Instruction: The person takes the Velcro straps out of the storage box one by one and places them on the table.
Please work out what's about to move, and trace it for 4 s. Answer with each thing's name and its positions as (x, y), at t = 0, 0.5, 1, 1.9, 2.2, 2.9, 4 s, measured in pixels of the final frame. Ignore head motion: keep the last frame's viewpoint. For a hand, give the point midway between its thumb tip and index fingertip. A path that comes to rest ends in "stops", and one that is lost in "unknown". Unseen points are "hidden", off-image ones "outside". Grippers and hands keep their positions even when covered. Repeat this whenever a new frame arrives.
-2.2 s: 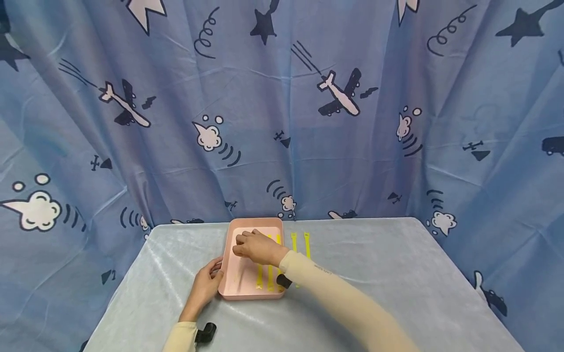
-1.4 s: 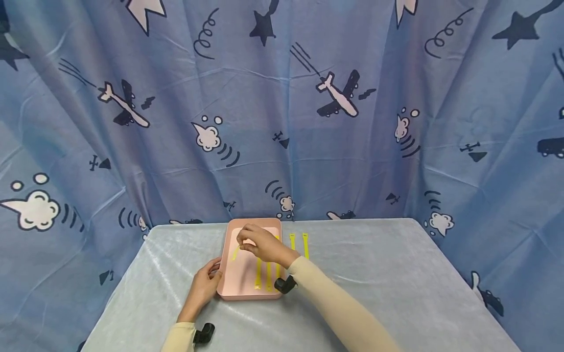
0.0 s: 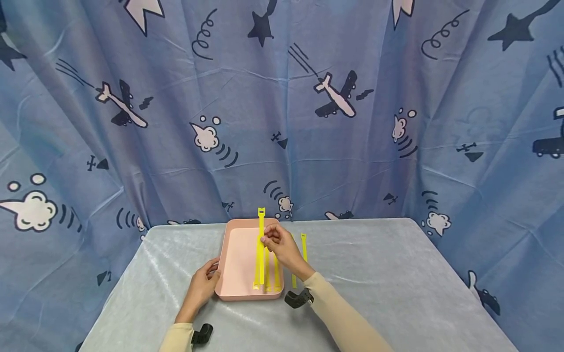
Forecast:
yellow Velcro strap: (262, 245) (277, 247) (291, 247) (312, 248) (319, 251) (318, 258) (319, 259)
right hand: (273, 235) (287, 235) (301, 235) (321, 237) (329, 240) (328, 248) (320, 241)

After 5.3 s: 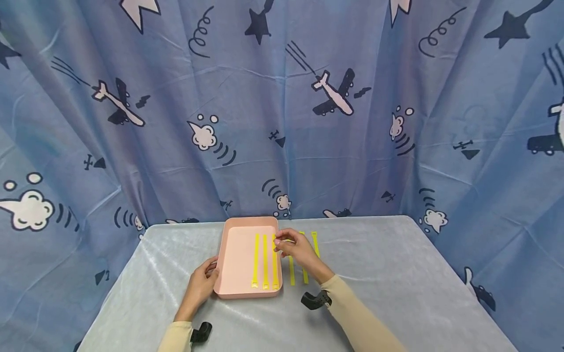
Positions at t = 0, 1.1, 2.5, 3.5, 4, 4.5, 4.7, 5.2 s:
right hand: (284, 238) (262, 251) (262, 263) (260, 261) (260, 262) (260, 263) (260, 261) (257, 256)

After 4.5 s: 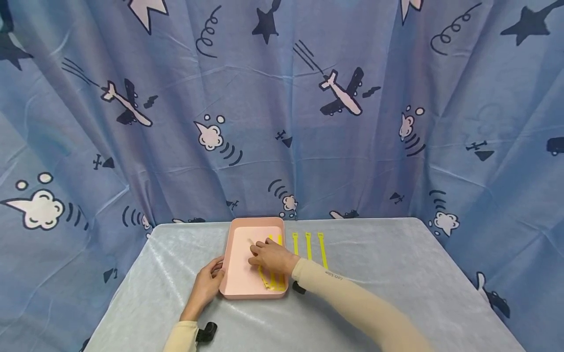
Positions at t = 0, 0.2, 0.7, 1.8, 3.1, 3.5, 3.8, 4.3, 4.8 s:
yellow Velcro strap: (259, 263) (257, 264) (256, 259) (261, 248) (273, 243) (283, 244) (293, 245) (304, 247) (316, 250)
right hand: (265, 264) (266, 262) (263, 257) (271, 247) (282, 235) (291, 234) (301, 235) (312, 237) (323, 239)

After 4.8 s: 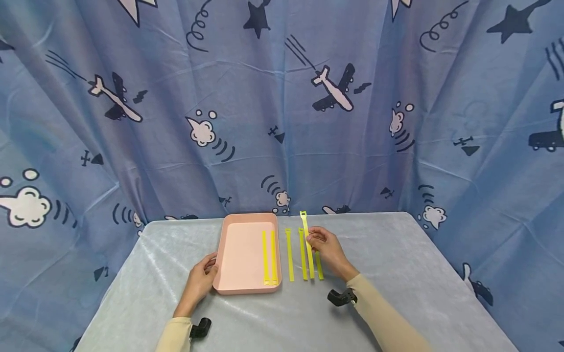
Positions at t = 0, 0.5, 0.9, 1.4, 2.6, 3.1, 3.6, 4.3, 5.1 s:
yellow Velcro strap: (308, 244) (322, 246) (329, 248) (331, 249) stops
right hand: (316, 234) (329, 234) (337, 237) (340, 237) (340, 244) (331, 243) (313, 243) (289, 241) (268, 255)

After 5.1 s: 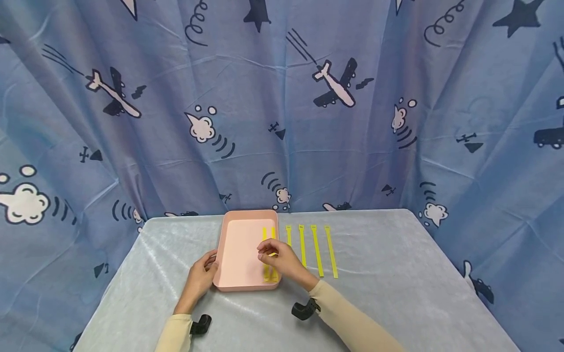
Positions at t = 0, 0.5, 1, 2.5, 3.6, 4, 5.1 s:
yellow Velcro strap: (265, 254) (265, 254) (265, 254) (265, 254) (263, 255) (261, 256) (255, 259)

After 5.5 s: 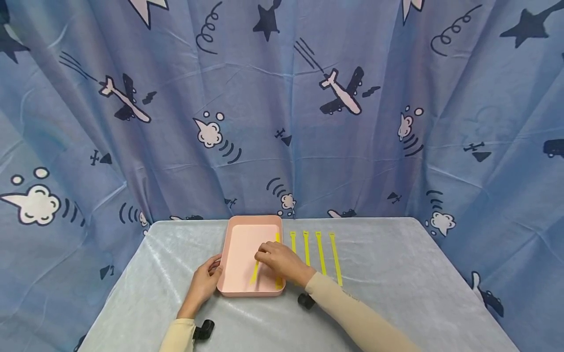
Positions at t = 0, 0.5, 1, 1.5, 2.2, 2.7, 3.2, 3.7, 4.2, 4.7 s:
yellow Velcro strap: (260, 259) (260, 252) (257, 252) (259, 252) (270, 253) (284, 251) (300, 250) (315, 247) (326, 251) (339, 251)
right hand: (269, 260) (267, 254) (269, 245) (268, 244) (279, 245) (294, 243) (309, 241) (324, 237) (335, 241) (348, 240)

